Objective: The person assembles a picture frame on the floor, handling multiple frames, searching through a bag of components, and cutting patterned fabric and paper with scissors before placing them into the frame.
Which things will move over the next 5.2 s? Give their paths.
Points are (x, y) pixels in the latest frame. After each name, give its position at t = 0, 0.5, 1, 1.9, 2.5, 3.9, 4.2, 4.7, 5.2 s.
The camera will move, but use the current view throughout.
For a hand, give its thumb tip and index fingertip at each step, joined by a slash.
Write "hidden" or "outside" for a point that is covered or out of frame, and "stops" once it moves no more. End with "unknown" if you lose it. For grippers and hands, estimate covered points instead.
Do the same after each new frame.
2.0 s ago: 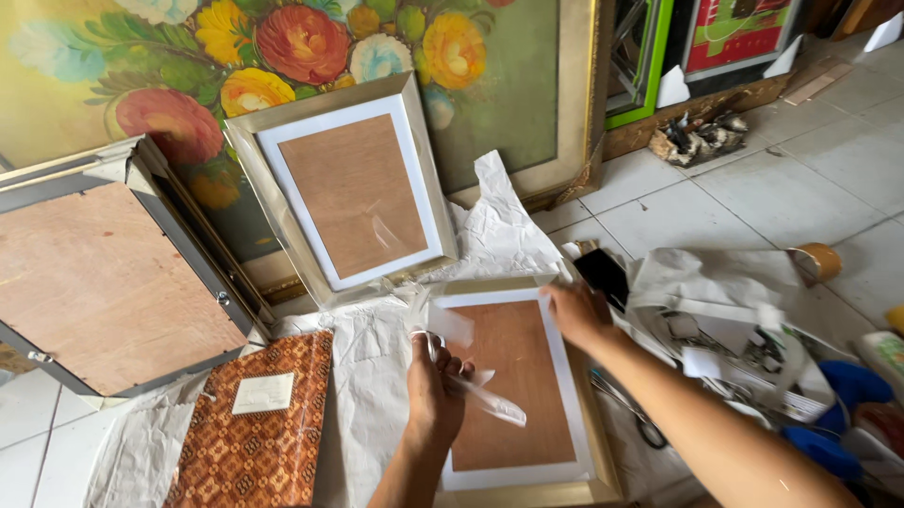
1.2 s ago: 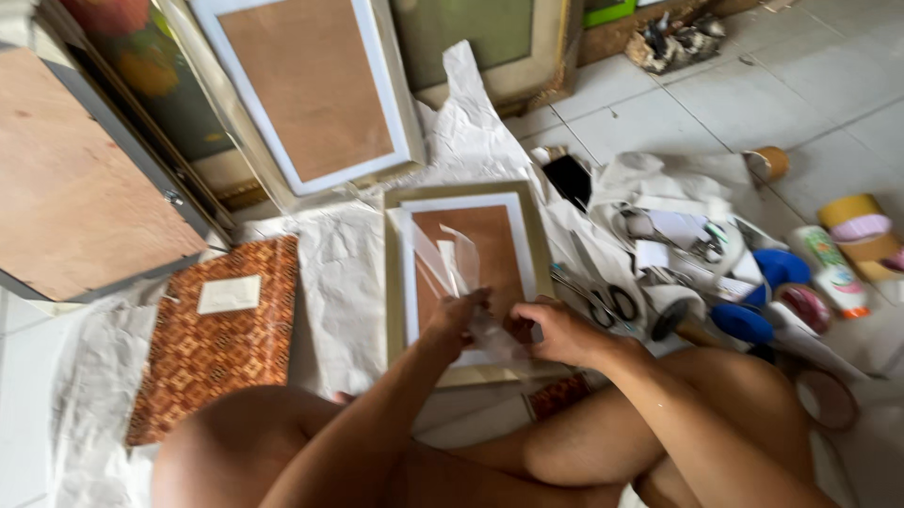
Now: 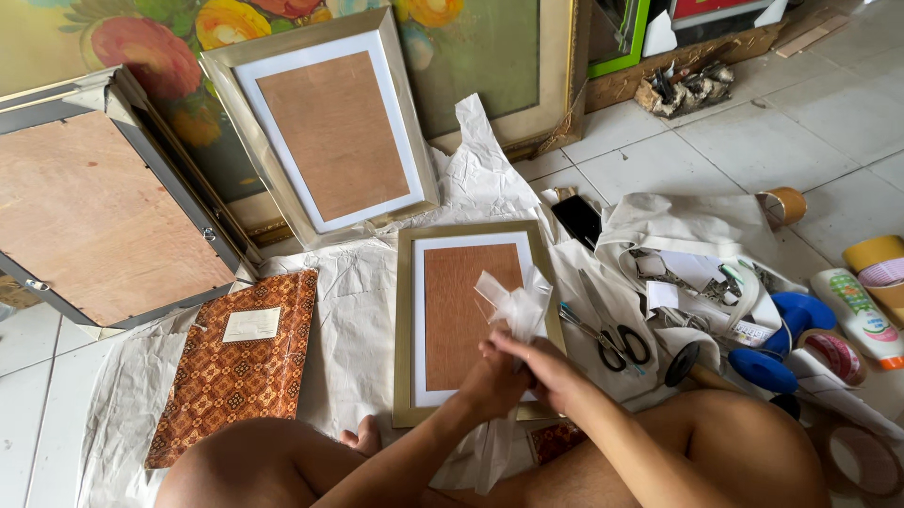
clear plastic wrap: (514, 332) (545, 334) (503, 323) (551, 340) (527, 351) (515, 300) (501, 320) (321, 344) (120, 371)
left hand: (516, 397)/(522, 371) (533, 346)/(513, 333) (498, 318)/(502, 331) (520, 369)/(521, 347) (536, 360)/(536, 335) (507, 301)/(507, 286) (491, 306)/(490, 297) (469, 304)/(461, 310) (439, 329)/(413, 310)
right hand: (498, 331)/(490, 339) (623, 259)/(618, 281) (483, 389)/(518, 398) (553, 295)/(542, 324) (548, 283)/(534, 327) (537, 306)/(523, 275) (523, 313)/(517, 292) (538, 278)/(552, 276) (461, 311)/(463, 292)

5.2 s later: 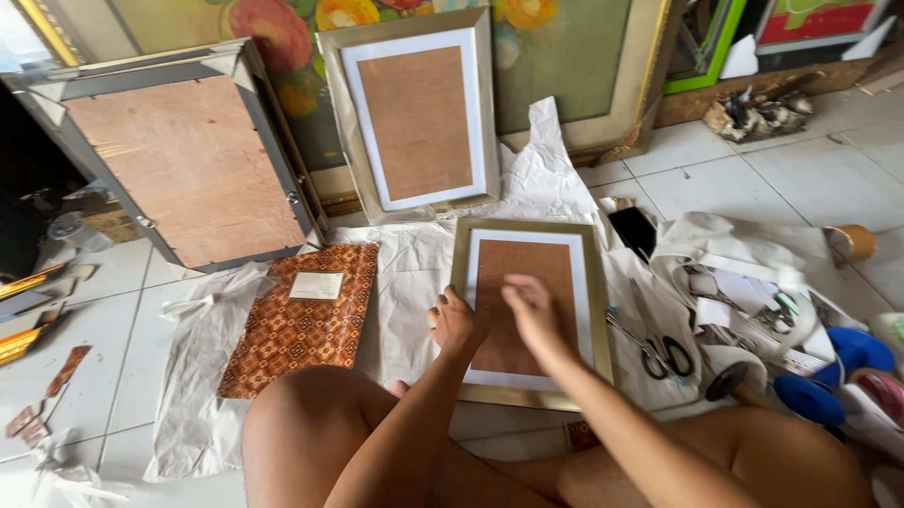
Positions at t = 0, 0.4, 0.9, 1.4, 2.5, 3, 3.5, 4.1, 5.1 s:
gold picture frame with white mat: (525, 308) (507, 307) (491, 242) (468, 213) (451, 276) (475, 302) (480, 308) stops
orange batik-patterned cardboard cover: (305, 319) (305, 319) (305, 319) (305, 319) (305, 319) (305, 319) (289, 320) (443, 205) (515, 269)
black-handled scissors: (658, 344) (658, 344) (658, 344) (658, 344) (658, 344) (658, 344) (658, 344) (658, 344) (635, 306)
small grey cardboard piece: hidden hidden (560, 367) (557, 371) (533, 436) (592, 302) (587, 288) stops
left hand: (476, 315)/(453, 294) (444, 258)/(441, 288) (505, 202)/(475, 199) (377, 174)/(383, 201) (381, 237)/(393, 263) (406, 272)/(401, 277) (348, 291)/(334, 295) (388, 228)/(394, 216) (501, 232)/(488, 254)
right hand: (503, 297)/(507, 281) (589, 335)/(591, 331) (557, 419)/(574, 394) (576, 432)/(573, 399) (552, 445)/(556, 406) (609, 310)/(610, 301) (586, 314)/(582, 310) (636, 310)/(637, 299) (630, 308)/(643, 310)

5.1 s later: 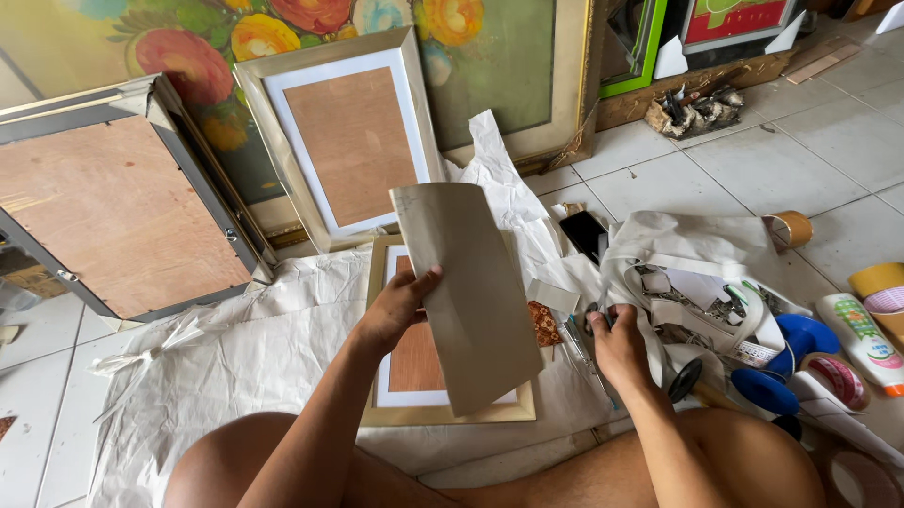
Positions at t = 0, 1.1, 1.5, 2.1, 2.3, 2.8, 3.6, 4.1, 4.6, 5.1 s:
orange batik-patterned cardboard cover: (466, 294) (486, 297) (444, 264) (440, 259) (442, 258) (456, 268) (478, 267) (497, 273) (513, 272) (509, 277)
black-handled scissors: (599, 313) (562, 331) (519, 340) (492, 377) (486, 402) (507, 347) (526, 337) (539, 330) (560, 320) (559, 326)
left hand: (450, 255)/(444, 276) (516, 356)/(540, 399) (448, 295)/(446, 288) (444, 287)/(431, 281) (445, 288)/(434, 275) (464, 296)/(458, 287) (486, 309)/(475, 297) (503, 319)/(504, 311) (515, 328)/(509, 313) (457, 385)/(469, 344)
right hand: (595, 314)/(609, 314) (539, 322)/(539, 321) (510, 371)/(502, 335) (479, 393)/(474, 399) (476, 415)/(468, 411) (498, 352)/(494, 371) (511, 342)/(508, 358) (527, 328)/(526, 346) (546, 317)/(539, 332) (543, 324)/(542, 334)

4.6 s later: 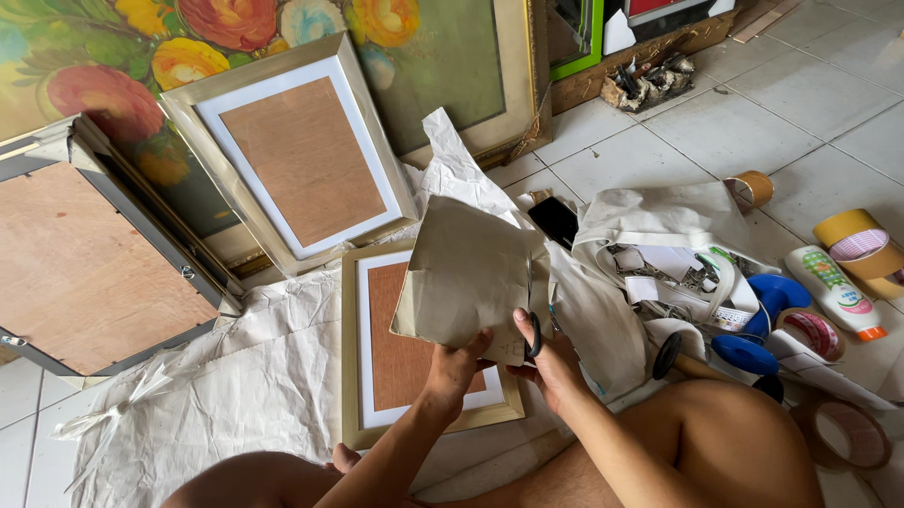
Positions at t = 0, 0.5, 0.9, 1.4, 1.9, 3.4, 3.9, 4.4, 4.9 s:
orange batik-patterned cardboard cover: (466, 277) (463, 282) (458, 284) (465, 274) (475, 307) (484, 311) (490, 305) (491, 315) (489, 334)
black-handled scissors: (530, 313) (529, 320) (506, 343) (523, 329) (536, 311) (547, 309) (556, 302) (566, 294) (598, 281)
left hand: (487, 327)/(482, 312) (436, 394)/(446, 348) (398, 293)/(377, 295) (409, 289)/(400, 291) (437, 351)/(424, 330) (451, 311)/(451, 300) (454, 312)/(455, 301) (457, 321)/(457, 307) (454, 324)/(454, 308)
right hand: (517, 312)/(514, 327) (516, 318)/(517, 328) (505, 330)/(487, 367) (532, 319)/(510, 362) (519, 302)/(519, 324) (534, 309)/(545, 337) (542, 304)/(545, 328) (552, 293)/(559, 321) (593, 271)/(590, 287)

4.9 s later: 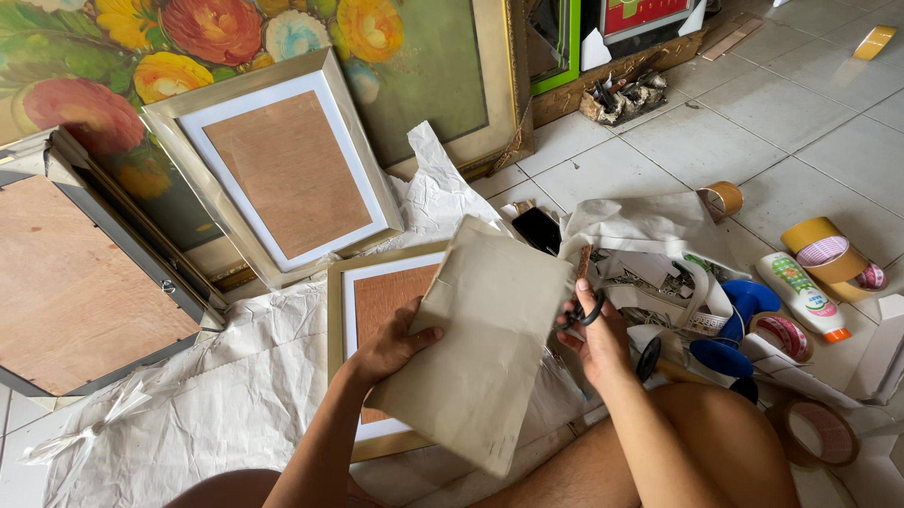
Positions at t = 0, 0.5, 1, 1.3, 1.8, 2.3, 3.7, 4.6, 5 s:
orange batik-patterned cardboard cover: (477, 343) (493, 304) (462, 304) (486, 295) (478, 306) (465, 313) (452, 309) (470, 331) (481, 344)
black-handled scissors: (582, 289) (619, 276) (491, 354) (623, 280) (446, 371) (495, 367) (528, 309) (548, 296) (572, 287)
narrow batik-patterned strip: (582, 262) (577, 274) (571, 289) stops
left hand: (442, 333)/(442, 317) (423, 290)/(439, 298) (437, 304)/(448, 296) (409, 321)/(411, 315) (452, 338)/(461, 330) (455, 315)/(436, 345) (430, 286)/(425, 330) (445, 308)/(431, 346) (467, 310)/(452, 349)
right hand: (577, 280)/(575, 295) (566, 296)/(587, 284) (490, 357)/(479, 338) (576, 295)/(600, 280) (484, 355)/(460, 348) (472, 368)/(492, 326) (497, 341)/(510, 314) (510, 319)/(524, 300) (524, 300)/(540, 290)

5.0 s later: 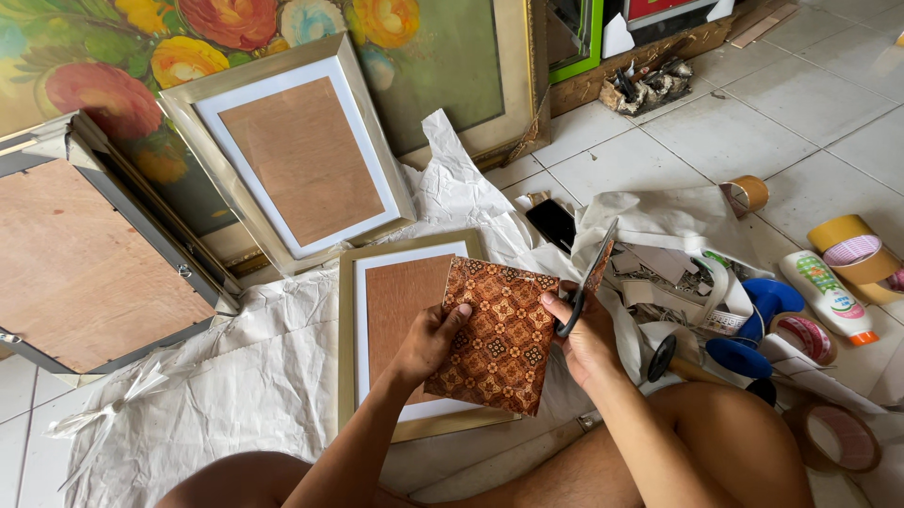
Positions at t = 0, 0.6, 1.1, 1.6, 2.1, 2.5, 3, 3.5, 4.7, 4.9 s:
orange batik-patterned cardboard cover: (493, 334) (464, 310) (398, 278) (426, 273) (436, 284) (437, 282) (447, 290) (485, 313) (426, 260) (431, 263)
black-handled scissors: (588, 279) (535, 304) (508, 322) (509, 312) (511, 314) (510, 323) (515, 318) (548, 303) (512, 322) (514, 319)
left hand: (481, 300)/(464, 339) (442, 287)/(439, 323) (387, 283)/(386, 281) (414, 281)/(407, 266) (424, 290)/(429, 291) (430, 294)/(432, 280) (426, 291)/(432, 282) (452, 299)/(447, 284) (410, 280)/(400, 254) (413, 282)/(411, 257)
right hand: (538, 292)/(555, 282) (500, 327)/(518, 309) (553, 323)/(478, 346) (540, 314)/(485, 338) (520, 321)/(499, 339) (510, 329)/(513, 345) (522, 320)/(515, 339) (504, 321)/(510, 314) (524, 327)/(491, 342) (526, 323)/(488, 338)

